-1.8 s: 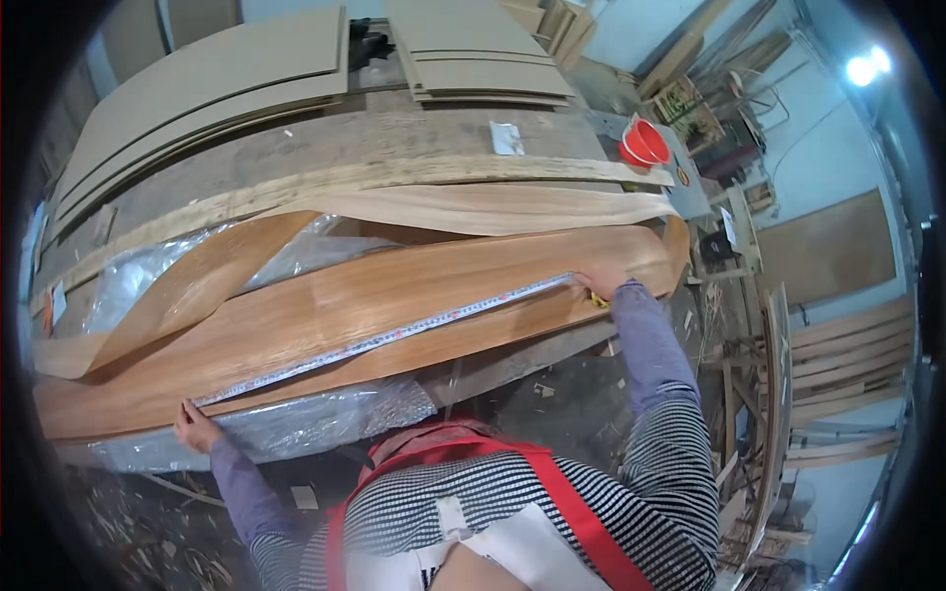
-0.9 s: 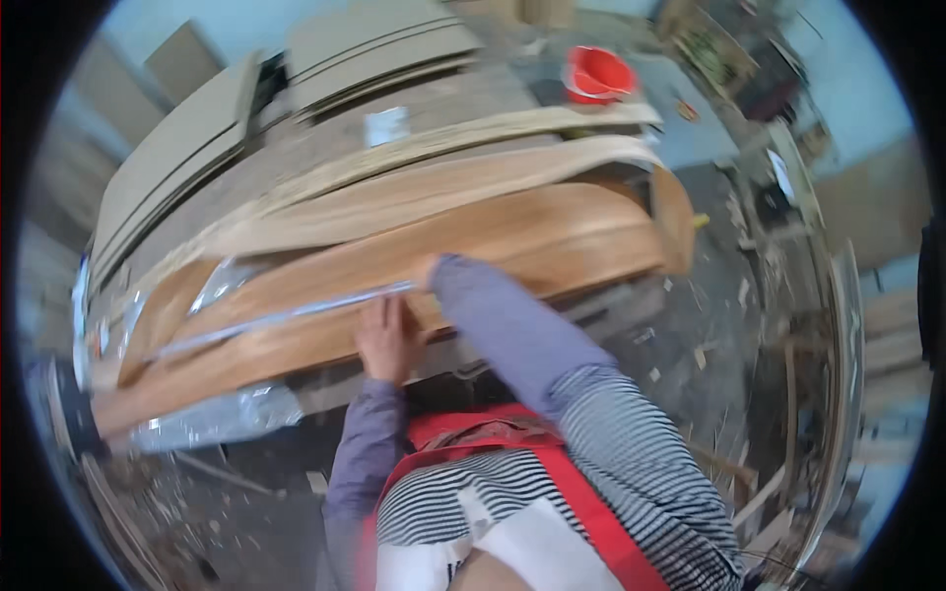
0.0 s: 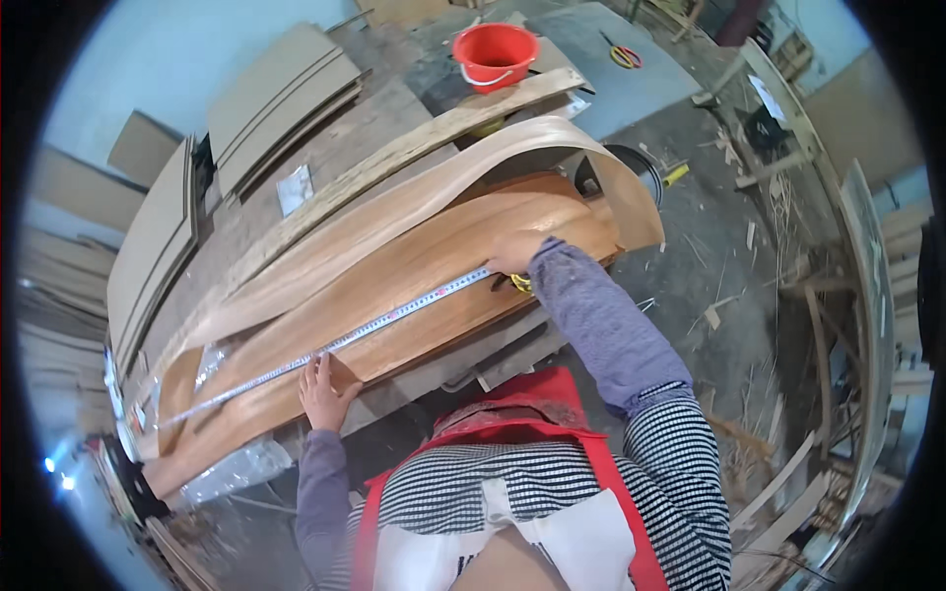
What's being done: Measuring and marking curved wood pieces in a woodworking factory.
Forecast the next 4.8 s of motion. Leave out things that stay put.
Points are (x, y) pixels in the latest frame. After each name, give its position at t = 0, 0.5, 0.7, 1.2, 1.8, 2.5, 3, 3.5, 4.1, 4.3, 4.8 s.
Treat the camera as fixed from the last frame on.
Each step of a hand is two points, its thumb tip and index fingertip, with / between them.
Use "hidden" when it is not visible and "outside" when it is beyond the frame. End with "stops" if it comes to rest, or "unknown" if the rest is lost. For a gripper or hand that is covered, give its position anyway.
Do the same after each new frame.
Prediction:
yellow tape measure: (519, 282) (526, 283) (517, 290) (514, 285) (554, 305) (690, 246) (704, 241) (625, 256) (618, 253) (625, 255) (628, 256)
left hand: (355, 389)/(324, 357) (462, 354)/(424, 336) (549, 326)/(516, 303) (578, 304)/(549, 295) (565, 321)/(548, 308) (557, 286)/(516, 277) (543, 296)/(516, 283) (552, 282)/(534, 267) (546, 278)/(537, 274) stops
right hand: (489, 267)/(500, 263) (487, 268)/(498, 266) (479, 276)/(487, 274) (478, 274)/(486, 272) (516, 291)/(516, 295) (670, 246)/(670, 251) (675, 245)/(676, 251) (650, 252)/(654, 257) (647, 248)/(652, 252) (655, 249)/(658, 254) unknown

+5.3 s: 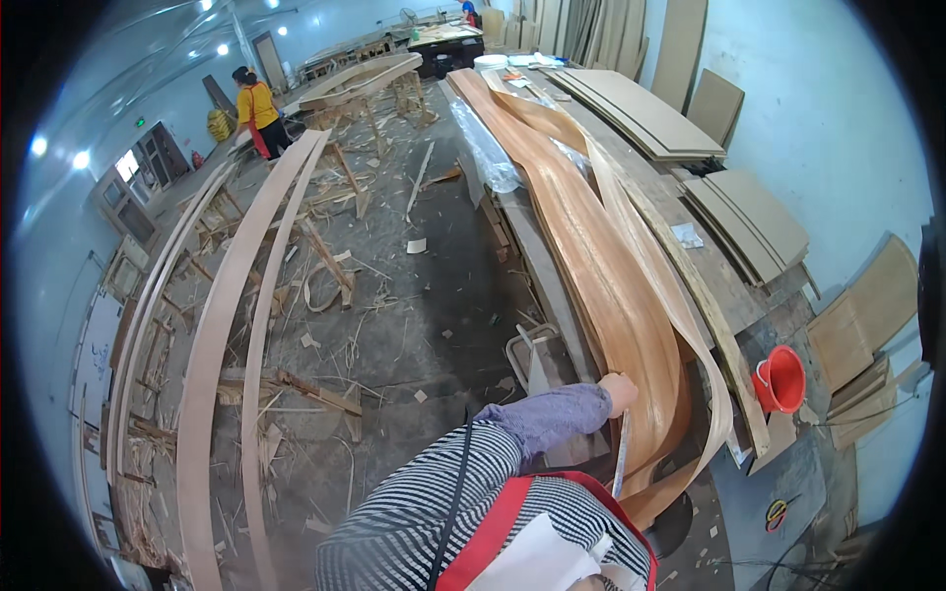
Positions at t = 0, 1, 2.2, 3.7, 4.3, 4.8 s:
yellow tape measure: (618, 476) (625, 406) (617, 403) (464, 120) (472, 104) (467, 95)
left hand: (615, 406)/(623, 396) (605, 398)/(617, 388) (427, 351)/(427, 353) (391, 155)/(389, 160) (384, 140)/(382, 145) (428, 97)/(428, 100)

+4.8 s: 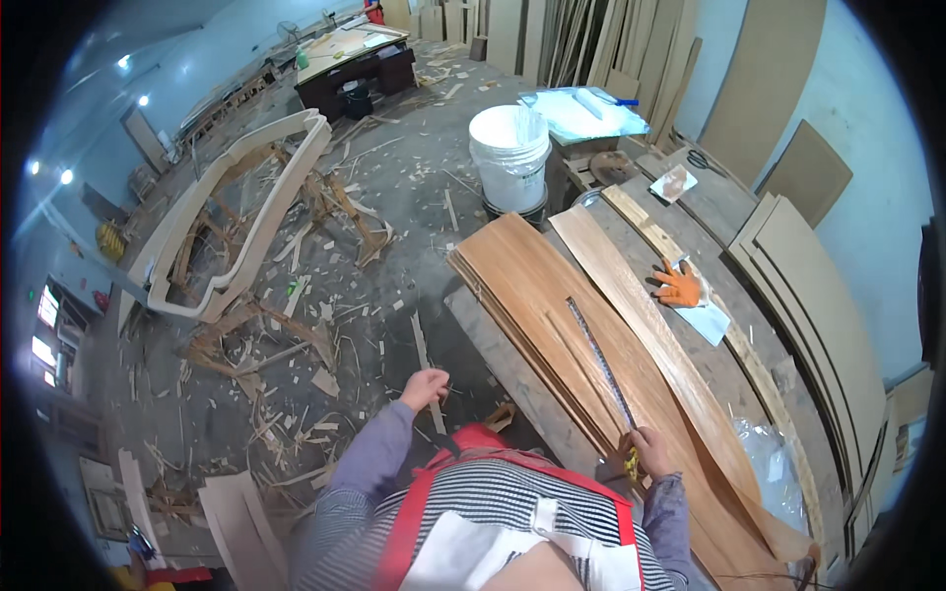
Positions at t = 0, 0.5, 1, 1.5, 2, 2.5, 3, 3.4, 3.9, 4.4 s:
yellow tape measure: (633, 462) (624, 456) (558, 376) (568, 359) (553, 330) (550, 323) (552, 329) (553, 336) (559, 356) (562, 358)
left hand: (444, 377)/(446, 378) (476, 254)/(468, 240) (478, 259)/(471, 246) (487, 272)/(484, 245) (488, 273)/(489, 252) (484, 272)/(484, 253) (485, 272)/(484, 252) (486, 273)/(486, 251) stops
right hand: (635, 434)/(631, 446) (628, 428)/(624, 439) (553, 347)/(555, 356) (559, 327)/(563, 337) (552, 325)/(555, 333) (548, 323)/(552, 329) (548, 322)/(552, 327) (545, 319)/(552, 329) (551, 323)/(557, 335) (555, 328)/(558, 336)

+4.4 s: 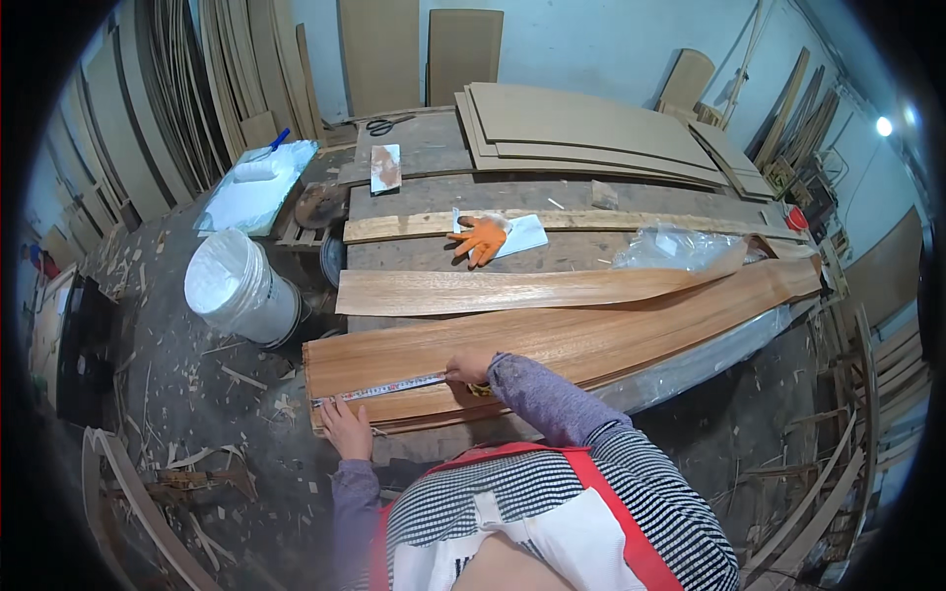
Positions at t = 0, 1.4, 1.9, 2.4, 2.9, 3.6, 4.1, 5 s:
stack of long reddish-brown veneer sheets: (591, 343) (542, 331) (539, 334) (553, 336) (589, 342) (590, 346) (590, 346) (549, 336)
left hand: (362, 412)/(336, 398) (328, 419)/(316, 418) (316, 412)/(313, 409) (313, 418)/(322, 412) (308, 415)/(312, 414) (307, 411)/(308, 418) (297, 410)/(301, 411) (341, 418)/(342, 416)

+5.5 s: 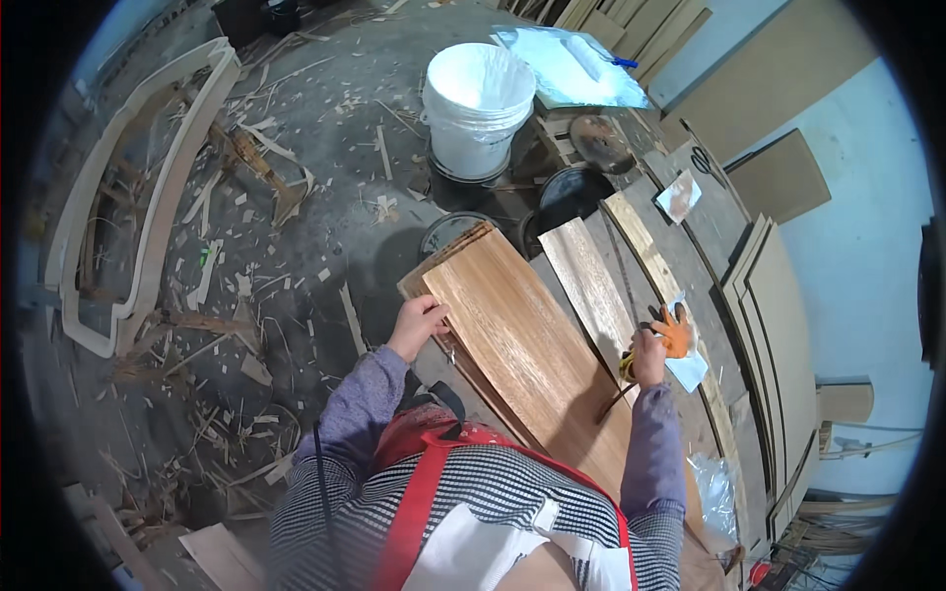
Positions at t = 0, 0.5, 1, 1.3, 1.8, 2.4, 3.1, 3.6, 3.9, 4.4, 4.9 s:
stack of long reddish-brown veneer sheets: (576, 406) (562, 374) (552, 366) stops
left hand: (448, 307)/(447, 313) (450, 313)/(457, 301) (457, 312)/(426, 275) (463, 317)/(452, 302) (461, 315)/(454, 306) (460, 314)/(453, 308) (460, 314)/(453, 307) (467, 307)/(464, 299) (427, 291)/(420, 279) (437, 278)/(445, 272) (452, 311)/(453, 305)
right hand: (635, 336)/(634, 339) (480, 333)/(477, 304) (478, 340)/(479, 330) (477, 336)/(479, 335) (479, 333)/(479, 336) (483, 333)/(486, 330) (484, 333)/(485, 328) (485, 334)/(485, 322) (495, 330)/(491, 321) (469, 348)/(481, 337) (481, 341)/(486, 335)

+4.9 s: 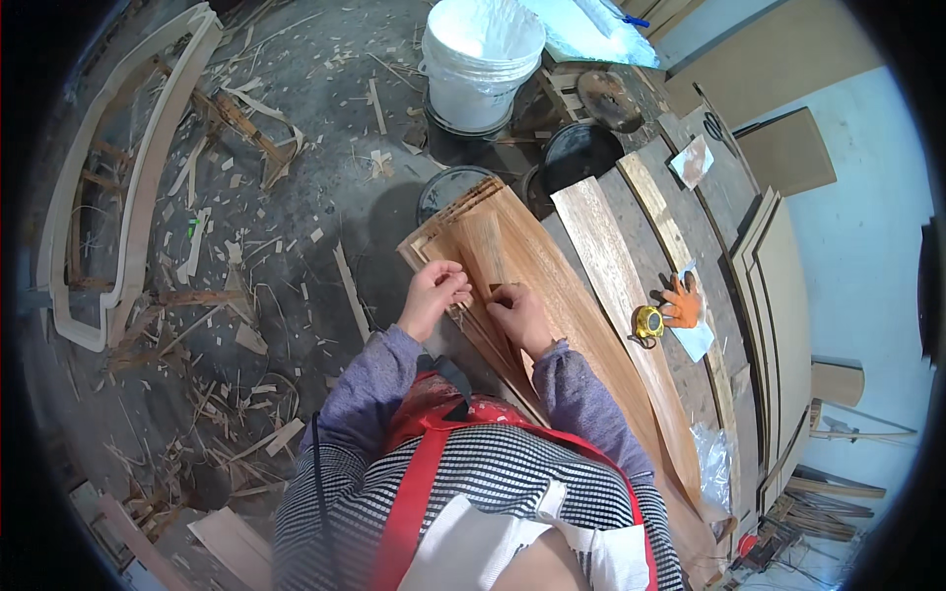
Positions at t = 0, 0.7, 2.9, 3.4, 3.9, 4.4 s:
left hand: (460, 276)/(461, 269) (476, 284)/(468, 273) (476, 283)/(468, 272) (475, 281)/(467, 271) (430, 261)/(430, 247) (437, 244)/(439, 236)

